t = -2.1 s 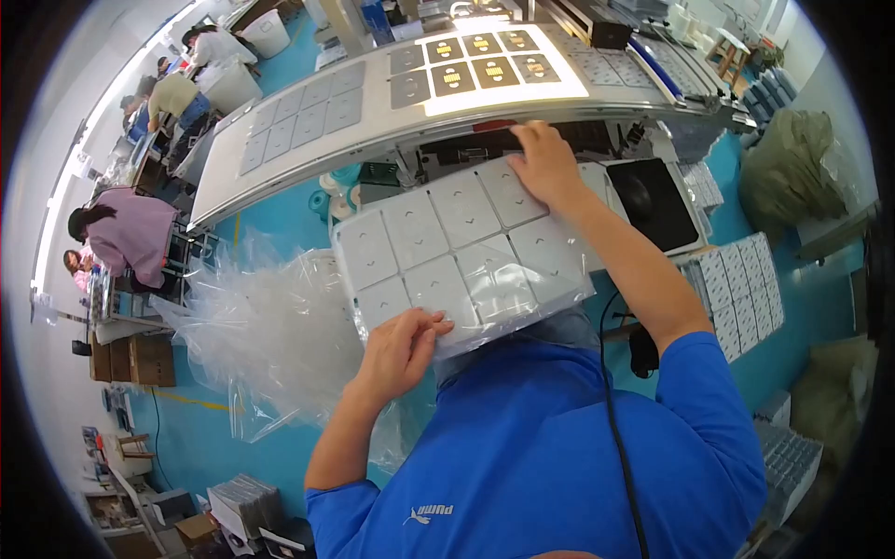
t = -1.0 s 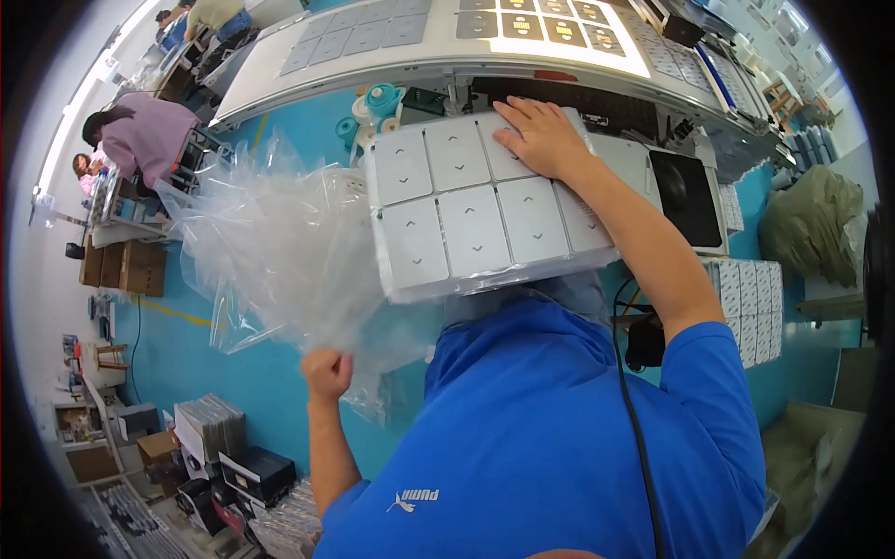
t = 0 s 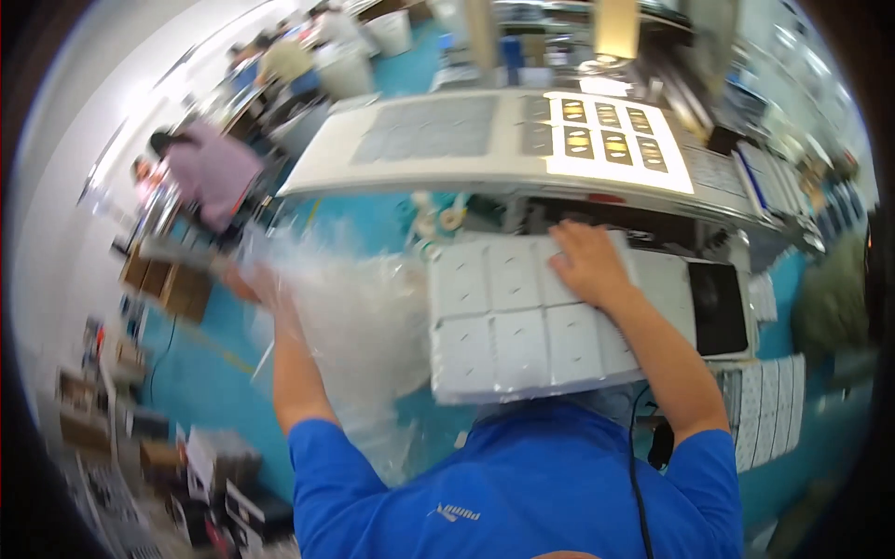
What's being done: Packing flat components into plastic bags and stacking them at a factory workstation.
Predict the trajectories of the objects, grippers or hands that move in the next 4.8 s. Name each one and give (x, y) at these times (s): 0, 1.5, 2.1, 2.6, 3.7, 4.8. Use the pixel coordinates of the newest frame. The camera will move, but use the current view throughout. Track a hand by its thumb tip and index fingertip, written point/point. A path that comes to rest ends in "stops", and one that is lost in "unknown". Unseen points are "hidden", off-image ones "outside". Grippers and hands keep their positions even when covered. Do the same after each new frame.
grey eight-panel sheet: (543, 310) (543, 310) (534, 308) (522, 307) (494, 283) (497, 295)
left hand: (257, 258)/(241, 263) (371, 290)/(371, 280) (448, 272)/(438, 260) (425, 256)/(421, 257) (387, 303)/(396, 312) (397, 310)/(406, 294)
right hand: (559, 262)/(561, 229) (689, 301)/(686, 304) (686, 318)/(684, 319) (680, 317)/(680, 317) stops

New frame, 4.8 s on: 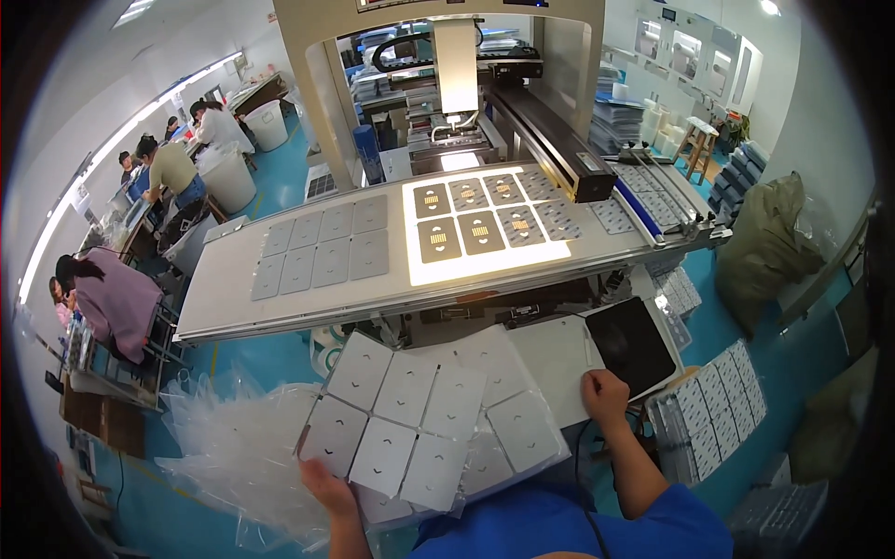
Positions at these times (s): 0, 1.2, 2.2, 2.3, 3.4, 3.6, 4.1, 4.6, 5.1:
grey eight-panel sheet: (394, 422) (366, 416) (365, 417) (364, 417) (211, 300) (201, 279) (217, 288) (203, 281) (224, 273)
left hand: (308, 454)/(313, 434) (297, 448)/(302, 437) (302, 452)/(307, 444) (301, 453)/(305, 444) (125, 307)/(136, 293) (122, 273)/(133, 267) (168, 302)/(172, 301) (180, 315)/(174, 310) (193, 302)/(179, 313)

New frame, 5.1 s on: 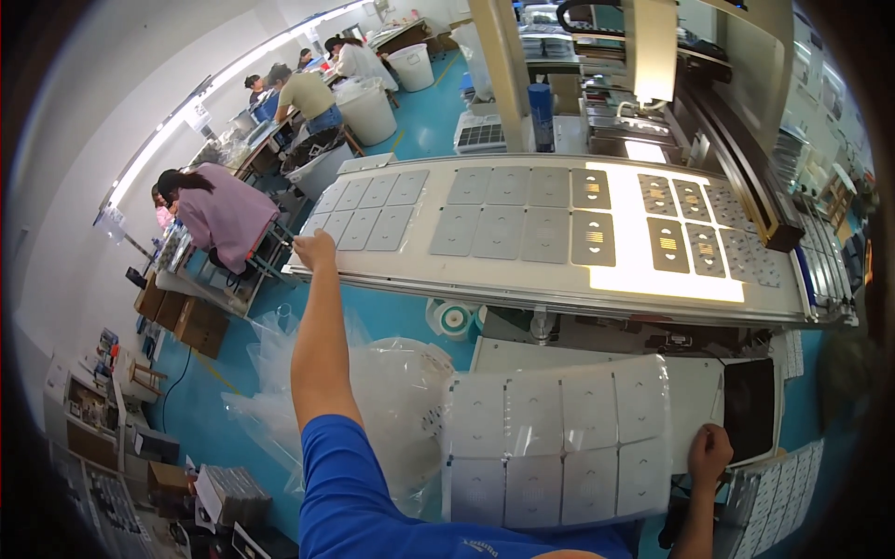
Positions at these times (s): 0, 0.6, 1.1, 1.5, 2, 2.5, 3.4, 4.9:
grey eight-panel sheet: (358, 210) (416, 204) stops
clear plastic film: (561, 447) (566, 442) (564, 435) (568, 430) (570, 427) (567, 446) (555, 437) (350, 373)
left hand: (315, 232)/(297, 240) (640, 355)/(644, 343) (645, 348)/(648, 339) (647, 350)/(649, 341) (652, 355)/(652, 352) (633, 397)/(634, 393) (499, 529)/(501, 533) (289, 356)/(285, 356)
right hand: (711, 431)/(711, 429) (707, 421)/(710, 417) (672, 360)/(672, 347) (661, 349)/(658, 338) (655, 343)/(652, 342) (640, 345)/(646, 338) (643, 347)/(664, 329) (631, 346)/(652, 319)

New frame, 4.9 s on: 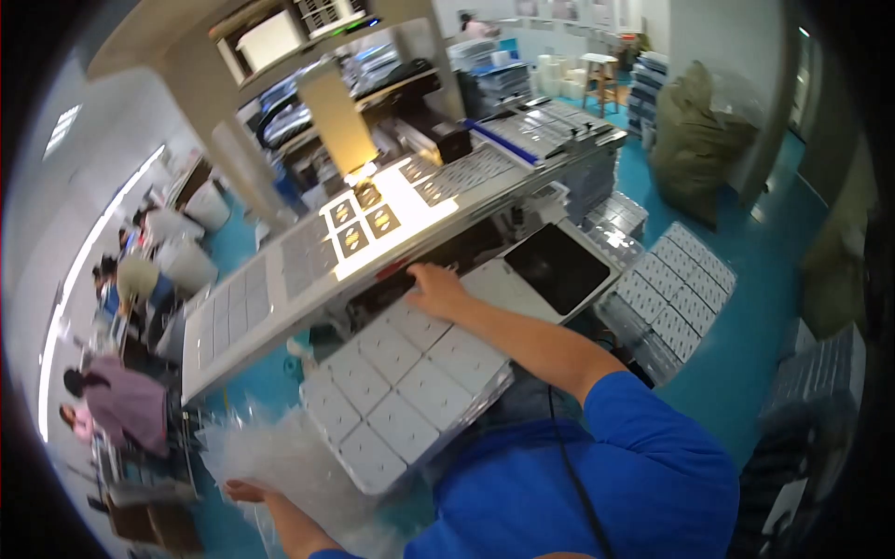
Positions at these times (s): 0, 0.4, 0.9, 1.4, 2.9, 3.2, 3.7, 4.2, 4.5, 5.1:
panel sheet with white and blue adhesive backing: (548, 129) (548, 129) (548, 129) (567, 124) (677, 289) (677, 287) (671, 285) stops
left hand: (227, 476)/(226, 479) (185, 503)/(181, 500) (408, 367)/(414, 383) (428, 364)/(423, 371) (434, 307)/(423, 315) (433, 306)/(421, 315) (431, 306)/(419, 316) (440, 304)/(432, 311) (399, 287)/(396, 288) (422, 297)/(420, 297)
right hand: (413, 298)/(416, 272) (562, 144)/(555, 154) (638, 149)/(615, 158) (619, 121)/(619, 127) (742, 283)/(740, 286) (739, 279)/(737, 283) (716, 245)/(724, 244) (695, 229)/(705, 223) (544, 272)/(540, 261) (490, 317)/(490, 315)

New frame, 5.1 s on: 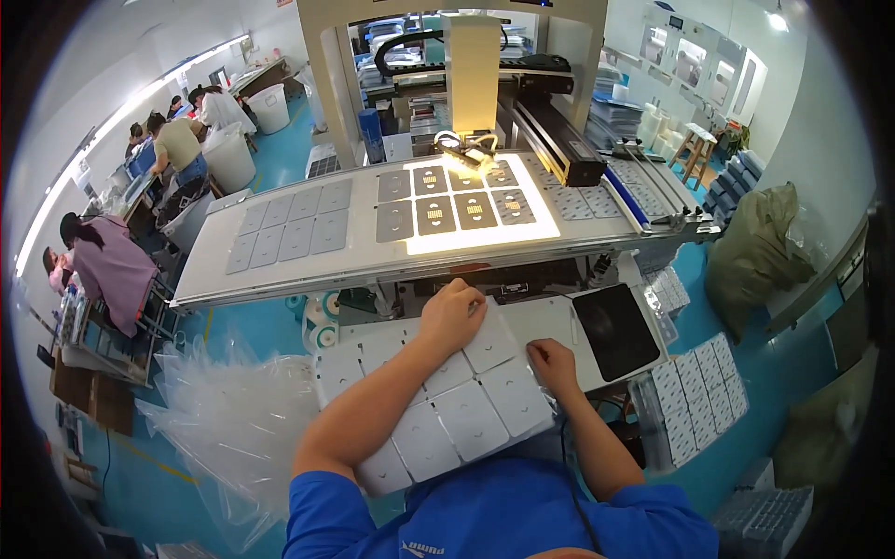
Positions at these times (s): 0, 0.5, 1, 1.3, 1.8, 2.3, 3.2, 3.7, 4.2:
left hand: (486, 306)/(483, 304) (487, 283)/(474, 282) (479, 277)/(472, 290) (480, 279)/(473, 287) (484, 286)/(482, 288) (488, 305)/(486, 292) (488, 306)/(489, 293) unknown

